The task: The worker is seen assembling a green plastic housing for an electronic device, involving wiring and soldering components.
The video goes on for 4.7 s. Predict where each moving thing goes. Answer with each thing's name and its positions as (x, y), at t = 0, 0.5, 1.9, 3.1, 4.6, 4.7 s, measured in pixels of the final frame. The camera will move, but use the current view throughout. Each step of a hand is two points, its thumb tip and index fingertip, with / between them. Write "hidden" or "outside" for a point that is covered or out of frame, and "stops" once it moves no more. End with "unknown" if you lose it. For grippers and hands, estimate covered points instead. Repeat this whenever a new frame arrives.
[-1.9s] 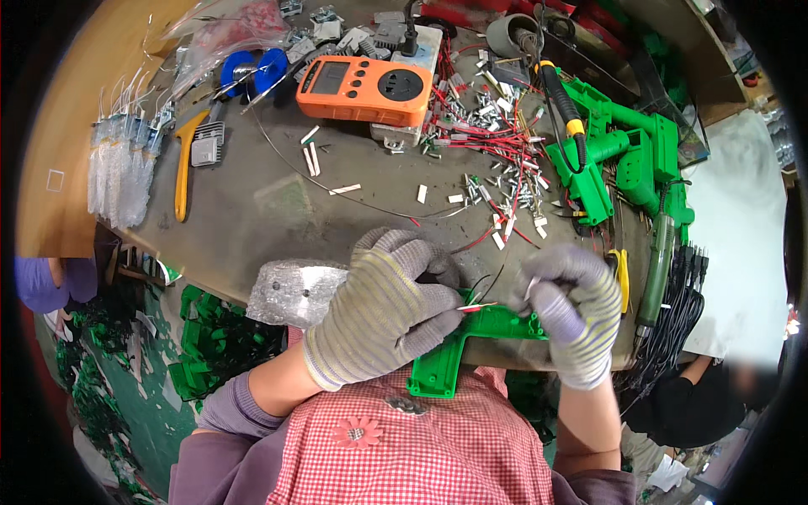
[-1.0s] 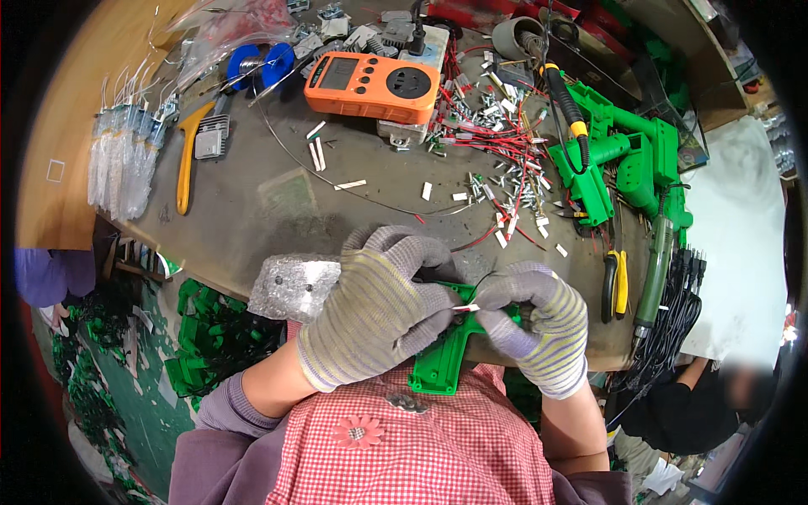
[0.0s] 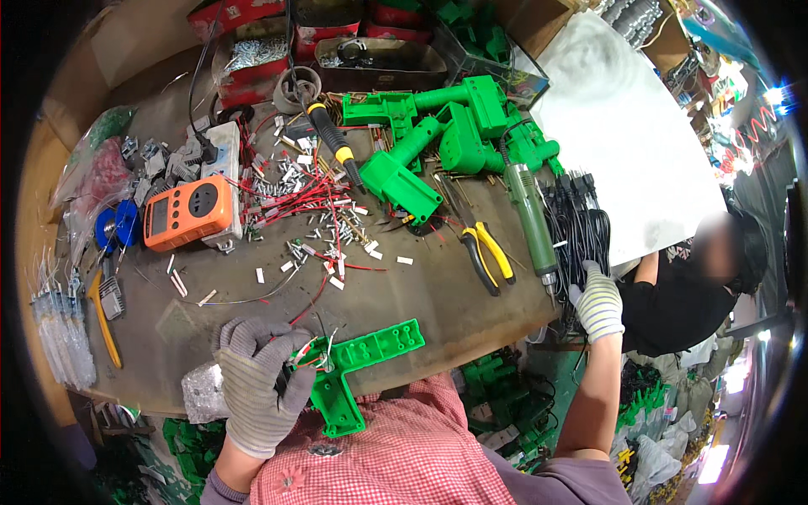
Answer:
green plastic housing with wires and bubble-wrapped metal end: (323, 369) (309, 376) (288, 384) stops
black power cord: (581, 240) (629, 168) (397, 237) (381, 240) (377, 249) (376, 250)
small white insulating sleeve: (207, 298) (207, 298) hidden (318, 350) hidden hidden
left hand: (315, 371)/(300, 340) (290, 401)/(262, 341) (207, 292)/(204, 287) (301, 361)/(288, 351) (319, 377)/(302, 306) (314, 371)/(304, 307)
right hand: (575, 291)/(586, 266) (672, 164)/(656, 143) (407, 312)/(411, 287) (338, 365)/(344, 353) (353, 386)/(341, 363) (342, 385)/(334, 364)

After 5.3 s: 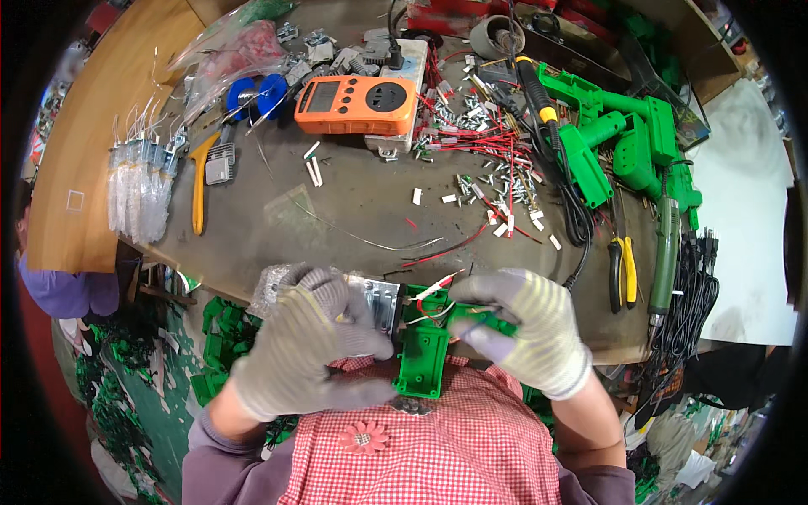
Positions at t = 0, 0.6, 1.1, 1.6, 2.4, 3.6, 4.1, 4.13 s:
green plastic housing with wires and bubble-wrapped metal end: (427, 316) (430, 317) (429, 322) (422, 330) stops
black power cord: (576, 215) (575, 216) (568, 213) (558, 215) stops
left hand: (384, 403)/(390, 361) (412, 352)/(418, 338) (416, 319)/(425, 307) (430, 321)/(434, 303) (432, 322)/(439, 306) (449, 341)/(449, 333) (445, 332)/(446, 316) (445, 332)/(446, 317)
right hand: (459, 328)/(461, 299) (447, 291)/(455, 275) (448, 294)/(456, 284) (447, 329)/(449, 316) (440, 331)/(452, 324) (488, 355)/(506, 336) (472, 341)/(474, 327) (472, 340)/(474, 327)

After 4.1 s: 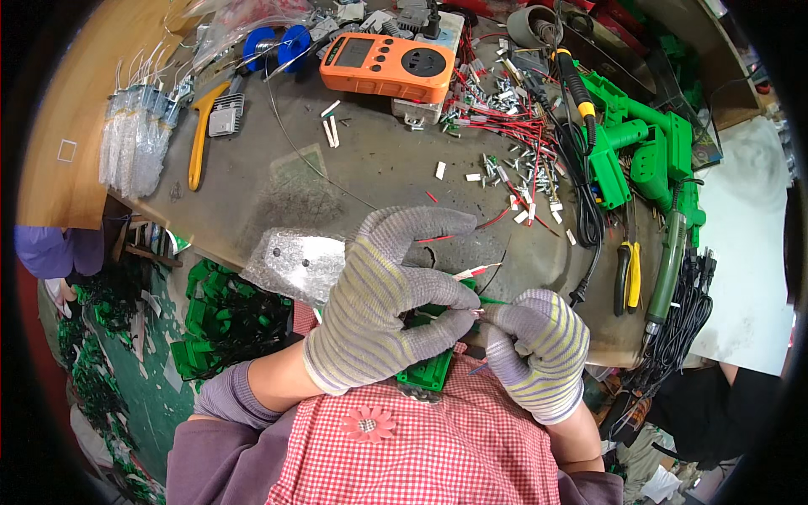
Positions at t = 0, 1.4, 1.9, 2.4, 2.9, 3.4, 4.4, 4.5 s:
green plastic housing with wires and bubble-wrapped metal end: (433, 316) (436, 327) (438, 322) (445, 302) (440, 323) stops
left hand: (458, 318)/(463, 302) (459, 332)/(462, 303) (455, 319)/(447, 315) (448, 350)/(465, 325) (479, 293)/(502, 221) (494, 303)/(522, 227) (501, 325)/(574, 237) (502, 323)/(574, 235)
right hand: (484, 328)/(489, 315) (485, 337)/(493, 329) (483, 328)/(496, 324) (492, 333)/(510, 328) (498, 309)/(518, 315) (505, 337)/(532, 312) (542, 322)/(536, 342) (546, 322)/(540, 340)

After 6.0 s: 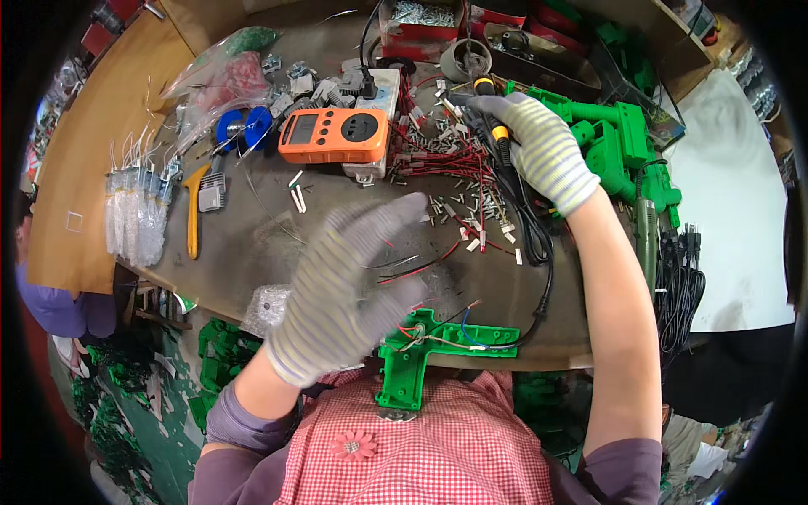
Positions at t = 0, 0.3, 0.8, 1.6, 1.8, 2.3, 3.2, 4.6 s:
black and yellow soldering iron: (489, 102) (581, 122) (586, 279) (575, 273) (574, 271) (571, 207) (516, 203) (598, 175)
thin solder wire: (391, 263) (389, 267) (444, 295) (446, 292) (444, 290) (409, 302) (392, 287) (353, 259)
left hand: (413, 294)/(413, 211) (384, 278)/(373, 259) (420, 293)/(430, 288) (428, 294)/(437, 286) (429, 294)/(437, 284) (392, 304)/(398, 292) (386, 300)/(392, 285) (345, 262)/(347, 255)
right hand: (503, 127)/(477, 100) (613, 127)/(613, 110) (648, 247)/(617, 249) (634, 245)/(609, 243) (636, 243)/(610, 242) (621, 139)/(599, 147) (557, 133)/(540, 151) (652, 156)/(628, 150)

